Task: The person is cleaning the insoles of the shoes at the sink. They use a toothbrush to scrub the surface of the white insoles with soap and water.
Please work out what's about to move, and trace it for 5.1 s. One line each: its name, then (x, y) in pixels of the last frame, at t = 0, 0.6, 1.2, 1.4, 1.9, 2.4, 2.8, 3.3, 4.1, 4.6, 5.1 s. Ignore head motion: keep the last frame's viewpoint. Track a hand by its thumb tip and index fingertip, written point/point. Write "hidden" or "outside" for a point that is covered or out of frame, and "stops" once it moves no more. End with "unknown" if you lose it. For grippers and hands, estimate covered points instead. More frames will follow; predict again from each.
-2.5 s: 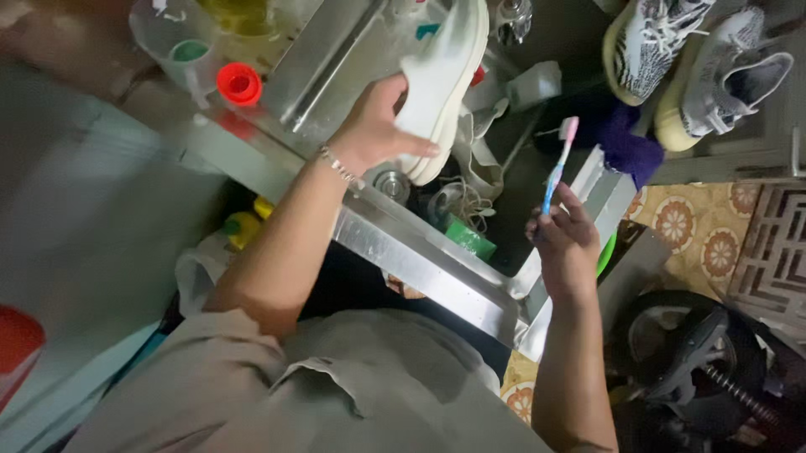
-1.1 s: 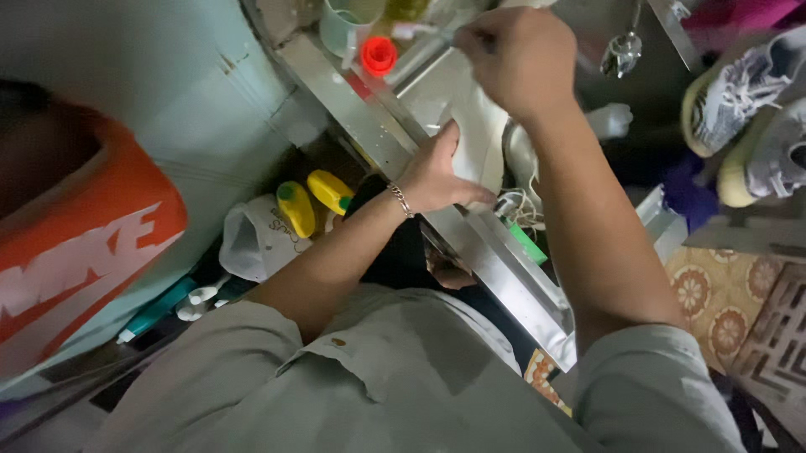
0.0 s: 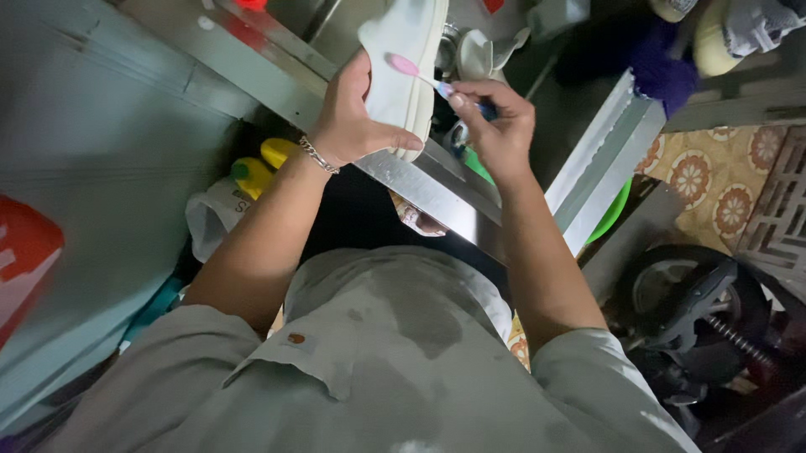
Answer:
white sneaker: (405, 69) (411, 68) (411, 74) (416, 76) (412, 87) (421, 85) (424, 102) (394, 123) (421, 96) (431, 107) (439, 106)
pink and blue toothbrush: (438, 86) (465, 74) (444, 96) (479, 75) (470, 136) (485, 147) (474, 31) outside (527, 25) (497, 84) (497, 96)
left hand: (423, 146)/(406, 65) (426, 150)/(407, 63) (426, 149)/(409, 58) (424, 165)/(410, 60) (435, 159)/(414, 75) (444, 165)/(419, 65) (436, 161)/(437, 82) (414, 164)/(393, 103) (402, 222)/(402, 155) (389, 220)/(440, 120) (387, 214)/(446, 139)
right hand: (455, 97)/(458, 90) (474, 86)/(475, 82) (458, 103)/(456, 96) (488, 89)/(489, 85) (490, 141)/(490, 139) (503, 157)/(503, 154) (497, 49)/(497, 39) outside (544, 51)/(535, 56) (508, 99)/(507, 91) (503, 109)/(504, 102)

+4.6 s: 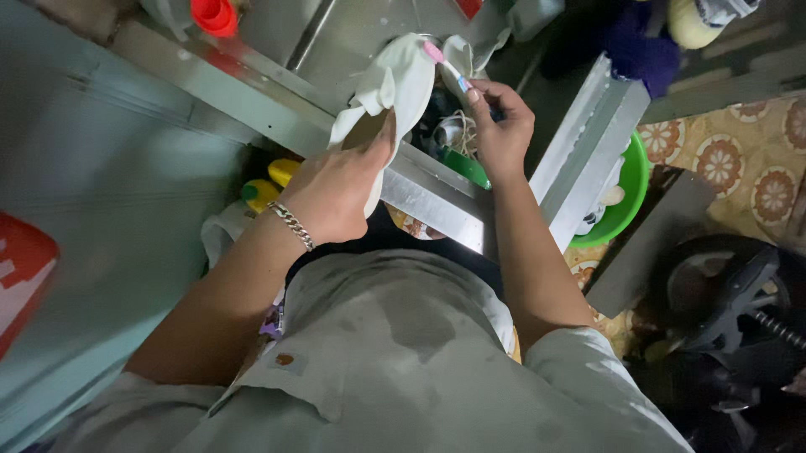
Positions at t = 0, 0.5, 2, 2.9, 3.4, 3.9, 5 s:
white sneaker: (387, 107) (394, 105) (413, 135) (399, 116) (400, 126) (400, 126) (389, 115)
pink and blue toothbrush: (460, 81) (464, 93) (513, 80) (537, 94) (494, 132) (437, 156) (349, 25)
left hand: (360, 219)/(397, 118) (356, 213)/(406, 136) (382, 109)/(413, 121) (433, 157)/(423, 152) (422, 174)/(416, 176) (430, 191)/(417, 187) (450, 174)/(433, 163)
right hand: (472, 94)/(471, 87) (471, 104)/(472, 97) (482, 107)/(483, 114) (509, 120)/(513, 129) (502, 148)/(504, 138) (454, 162)/(457, 168) (362, 24)/(372, 16)

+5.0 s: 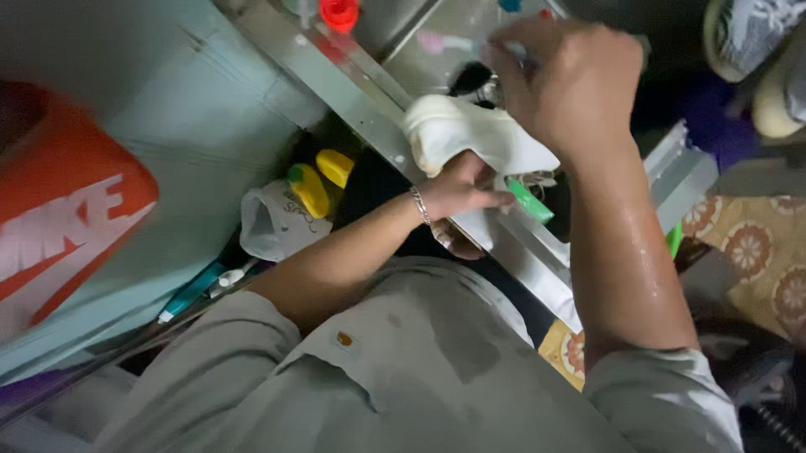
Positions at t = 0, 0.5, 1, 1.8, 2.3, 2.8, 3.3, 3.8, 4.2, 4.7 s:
white sneaker: (476, 135) (448, 139) (480, 139) (461, 129) (470, 134) (452, 132) (480, 67) (449, 42) stops
white sneaker: (541, 106) (541, 106) (541, 106) (541, 106) (541, 106) (541, 106) (541, 106) (541, 106) (546, 120) (501, 121)
pink and blue toothbrush: (476, 48) outside (410, 45) (515, 133) (517, 163) (558, 173) (631, 189) (634, 191) (635, 188) (655, 174)
left hand: (519, 202)/(503, 189) (516, 198)/(488, 185) (512, 200)/(516, 186) (511, 201)/(519, 179) (509, 201)/(512, 185) (493, 197)/(509, 164) (526, 98)/(497, 96) (543, 47)/(520, 16) (546, 132)/(532, 114) (506, 93)/(515, 88)
right hand: (489, 50)/(499, 45) outside outside (526, 137)/(530, 138) (529, 176)/(533, 174) (563, 187)/(568, 182) (636, 202)/(636, 200) (640, 210)/(641, 203) (639, 207)/(642, 201) (647, 197)/(620, 217)

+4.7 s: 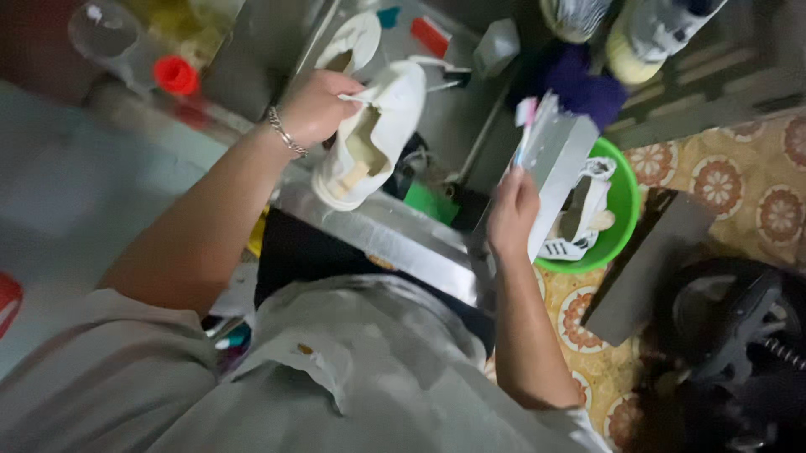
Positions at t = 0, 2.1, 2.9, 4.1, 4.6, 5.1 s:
white sneaker: (373, 135) (398, 62) (363, 111) (347, 140) (314, 151) (324, 152)
pink and blue toothbrush: (521, 148) (158, 70) hidden (455, 140) (421, 149) (432, 145)
left hand: (361, 109)/(371, 101) (372, 27)/(364, 63) (393, 103)/(380, 121) (302, 120)/(332, 108) (332, 143)/(330, 137) (271, 195)/(292, 185)
right hand: (520, 172)/(505, 197) (166, 41)/(162, 44) unknown

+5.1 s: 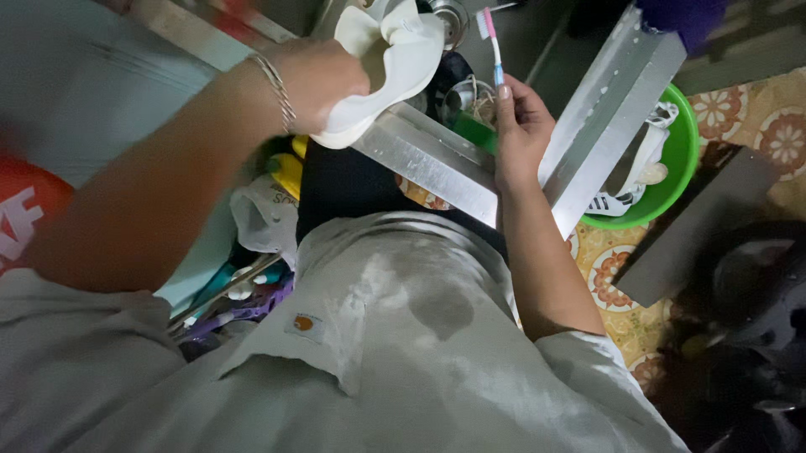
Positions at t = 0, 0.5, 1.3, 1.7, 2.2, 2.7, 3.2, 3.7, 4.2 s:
white sneaker: (380, 70) (408, 78) (462, 21) (469, 13) (475, 25) (425, 47) (406, 48) (388, 49) (394, 6)
pink and blue toothbrush: (496, 67) (497, 78) (518, 66) (514, 65) (504, 86) (453, 55) (448, 80) (479, 108) (534, 103)
left hand: (325, 116)/(346, 107) (412, 143)/(404, 72) (439, 21)/(431, 12) (443, 22)/(423, 27) (437, 20)/(422, 19) outside outside outside outside
right hand: (505, 92)/(501, 80) (502, 100)/(502, 88) (522, 92)/(528, 81) (518, 92)/(525, 90) (515, 105)/(518, 98) (462, 84)/(467, 77) (460, 102)/(463, 97) (486, 125)/(492, 121) (539, 120)/(542, 120)

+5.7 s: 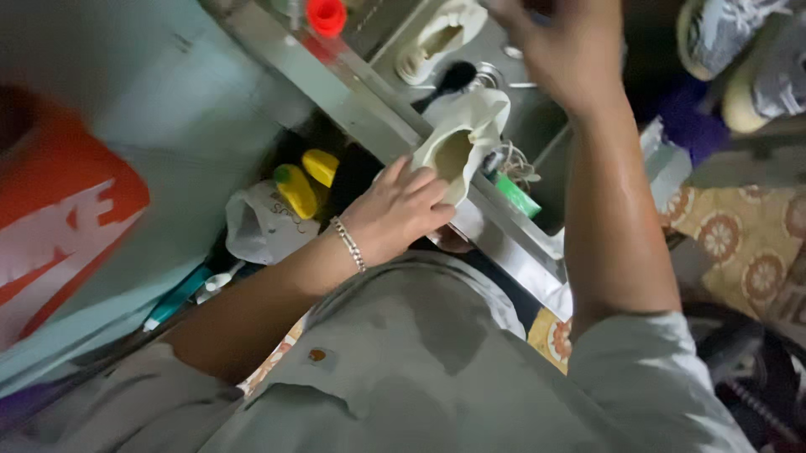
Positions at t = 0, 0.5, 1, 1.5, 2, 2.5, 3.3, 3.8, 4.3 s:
white sneaker: (461, 141) (466, 164) (466, 163) (454, 149) (448, 151) (453, 147) (468, 19) (449, 13) (449, 13)
pink and blue toothbrush: hidden (532, 149) (535, 148) (556, 129) (498, 176) (489, 178) (577, 211) (579, 149) (582, 77)
left hand: (412, 212)/(436, 216) (466, 228)/(458, 241) (460, 226)/(449, 246) (431, 226)/(440, 218) (436, 205)/(420, 201) (449, 198)/(425, 178) (493, 50)/(511, 7) (520, 72)/(527, 33) outside
right hand: outside/(518, 7) (544, 168)/(551, 156) (548, 164)/(554, 157) (568, 153)/(572, 148) (511, 193)/(515, 190) (508, 200)/(511, 201) (582, 233)/(601, 212) (590, 228)/(630, 206) (595, 216)/(597, 211)

